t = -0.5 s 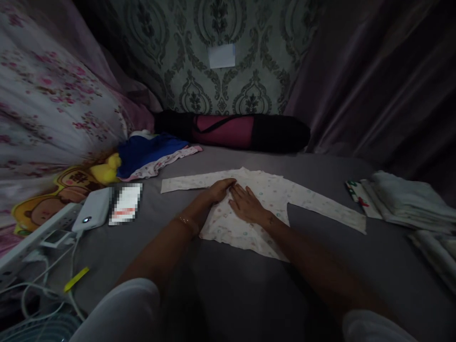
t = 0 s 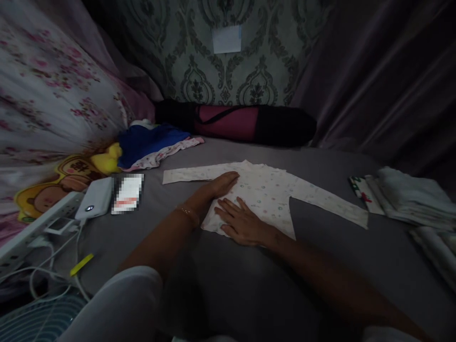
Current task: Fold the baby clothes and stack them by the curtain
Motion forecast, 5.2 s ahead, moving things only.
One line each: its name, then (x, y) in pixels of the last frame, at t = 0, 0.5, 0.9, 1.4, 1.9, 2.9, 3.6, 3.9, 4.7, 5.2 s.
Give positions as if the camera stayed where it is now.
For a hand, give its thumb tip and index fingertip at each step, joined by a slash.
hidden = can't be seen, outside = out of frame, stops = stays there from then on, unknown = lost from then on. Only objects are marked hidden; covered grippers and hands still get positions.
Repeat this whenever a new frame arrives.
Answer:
left hand: (235, 183)/(239, 176) (242, 192)/(241, 181) (233, 217)/(236, 199) (233, 219)/(237, 200) (262, 201)/(262, 197) (287, 184)/(287, 175) unknown
right hand: (222, 229)/(215, 210) (241, 247)/(230, 226) (275, 246)/(269, 223) (320, 291)/(296, 263) unknown

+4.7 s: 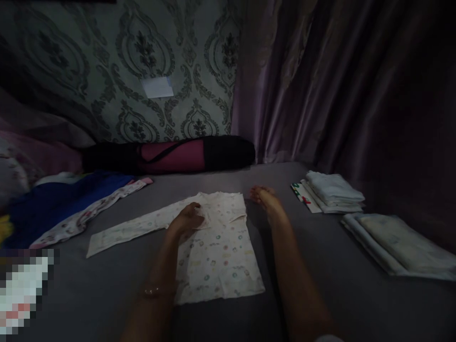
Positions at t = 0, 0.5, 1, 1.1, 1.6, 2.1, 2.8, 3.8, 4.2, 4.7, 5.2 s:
white patterned long-sleeved baby shirt: (214, 241) (214, 241) (215, 241) (214, 241) (216, 241) (213, 241) (209, 243) (209, 243) (203, 248) (206, 241) (201, 240)
right hand: (254, 189)/(253, 188) (251, 191)/(249, 192) (226, 204)/(232, 194) (226, 206)/(232, 196) unknown

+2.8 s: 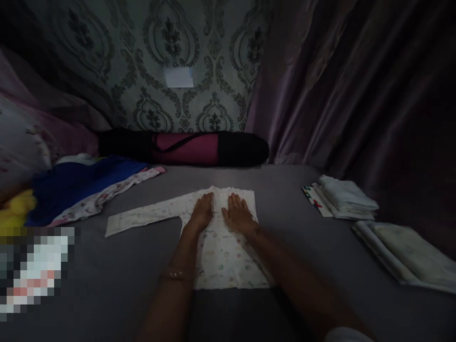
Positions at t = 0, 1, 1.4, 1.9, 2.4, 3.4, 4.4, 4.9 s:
left hand: (208, 208)/(211, 195) (209, 205)/(210, 196) (133, 209)/(125, 208) (121, 221)/(110, 227) (112, 200)/(108, 199) (214, 174)/(214, 176) (194, 204)/(197, 196) (198, 201)/(202, 190)
right hand: (223, 209)/(230, 198) (242, 208)/(245, 195) (240, 203)/(241, 195) (187, 202)/(190, 193) (178, 205)/(188, 193) (239, 187)/(222, 193) (245, 198)/(244, 191) (239, 198)/(232, 188)

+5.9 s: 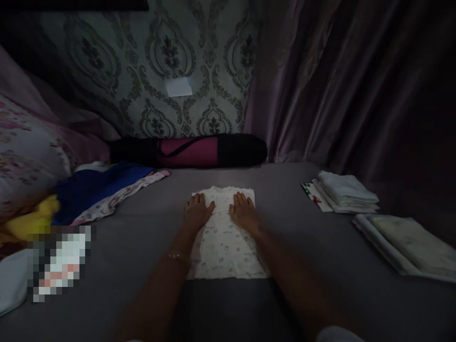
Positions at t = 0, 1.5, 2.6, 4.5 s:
white patterned long-sleeved baby shirt: (224, 230) (224, 230) (224, 230) (225, 257)
left hand: (212, 204)/(203, 195) (215, 252)/(215, 230) (174, 287)/(186, 275) (161, 313)/(178, 303)
right hand: (232, 206)/(235, 196) (237, 256)/(230, 234) (280, 290)/(262, 279) (287, 310)/(275, 310)

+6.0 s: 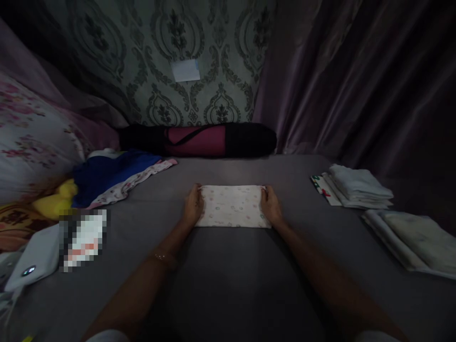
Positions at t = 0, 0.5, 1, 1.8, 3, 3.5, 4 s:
left hand: (199, 192)/(203, 188) (202, 193)/(199, 192) (212, 198)/(215, 192) (224, 202)/(218, 191) (229, 203)/(226, 193) (224, 207)/(218, 195) (211, 210)/(208, 197)
right hand: (264, 190)/(261, 188) (263, 191)/(264, 193) (252, 194)/(247, 189) (230, 202)/(239, 189) (267, 193)/(267, 195) (241, 205)/(249, 194) (248, 200)/(254, 189)

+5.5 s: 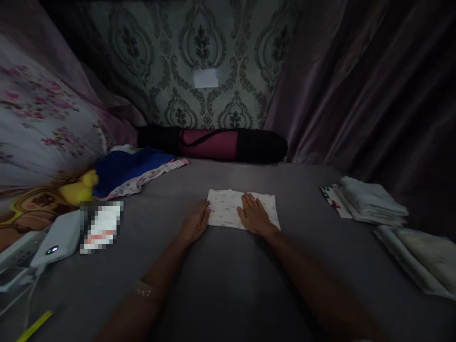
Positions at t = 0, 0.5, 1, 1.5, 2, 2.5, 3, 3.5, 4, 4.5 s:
left hand: (209, 211)/(210, 203) (207, 210)/(210, 203) (203, 213)/(209, 201) (197, 216)/(204, 199) (198, 202)/(199, 196) (208, 203)/(206, 195) (232, 205)/(226, 195) (227, 204)/(221, 195) (243, 204)/(241, 197) (246, 205)/(242, 195)
right hand: (239, 208)/(243, 197) (224, 207)/(229, 195) (223, 204)/(227, 194) (215, 204)/(220, 193) (200, 207)/(205, 196) (227, 203)/(229, 188) (245, 210)/(249, 198) (256, 209)/(259, 199) (270, 210)/(275, 215) (269, 203)/(270, 206)

